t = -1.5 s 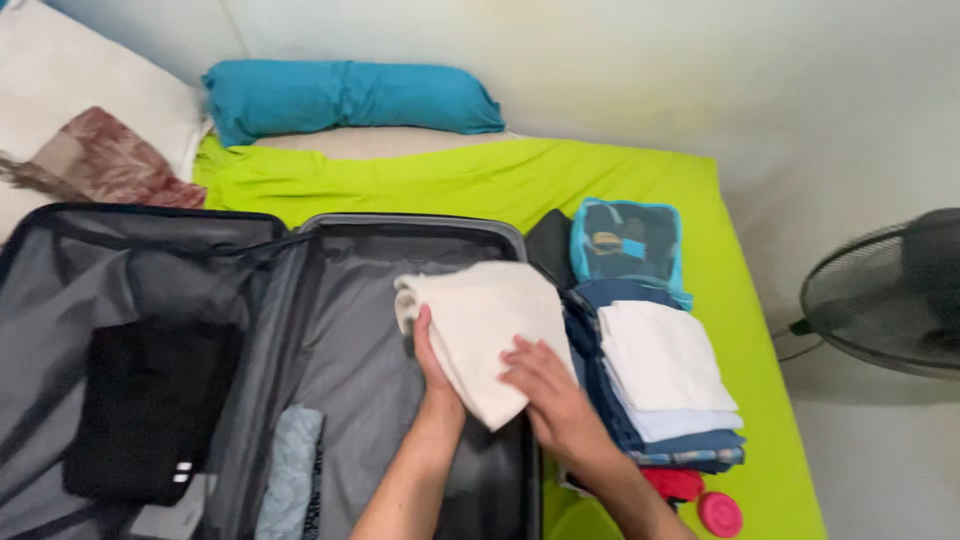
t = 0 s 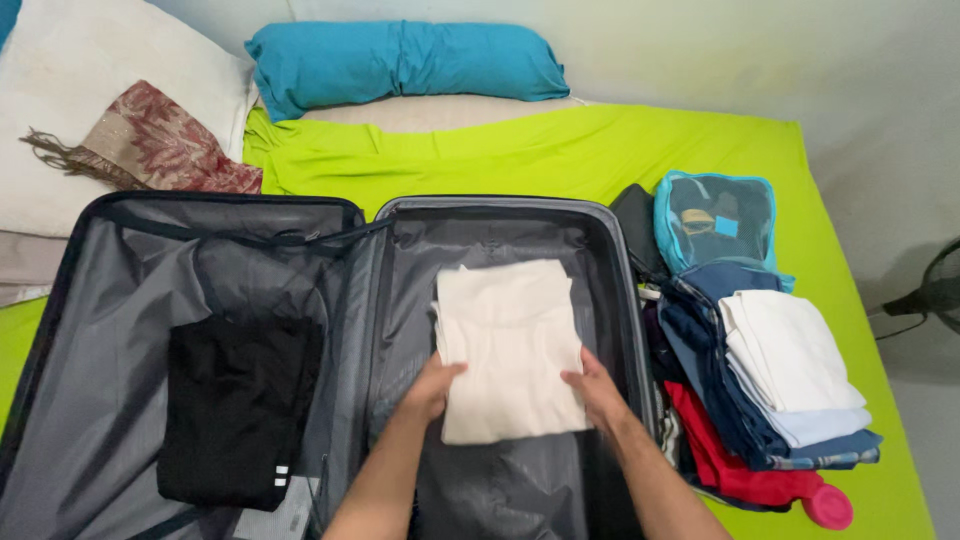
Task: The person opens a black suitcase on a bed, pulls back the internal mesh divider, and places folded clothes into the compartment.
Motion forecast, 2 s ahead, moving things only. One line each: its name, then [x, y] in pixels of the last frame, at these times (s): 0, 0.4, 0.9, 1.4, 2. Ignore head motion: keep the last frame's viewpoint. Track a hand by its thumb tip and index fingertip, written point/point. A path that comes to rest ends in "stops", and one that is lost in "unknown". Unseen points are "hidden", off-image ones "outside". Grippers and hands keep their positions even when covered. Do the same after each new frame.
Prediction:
folded cream shirt: [510, 351] [498, 403] [501, 405] [501, 401] [498, 392]
left hand: [467, 367]/[471, 346] [454, 431]/[450, 418] [452, 468]/[438, 449] [479, 493]/[482, 478] [463, 465]/[463, 460]
right hand: [562, 376]/[560, 341] [547, 435]/[545, 430] [552, 469]/[561, 438] [531, 495]/[517, 472] [542, 467]/[533, 461]

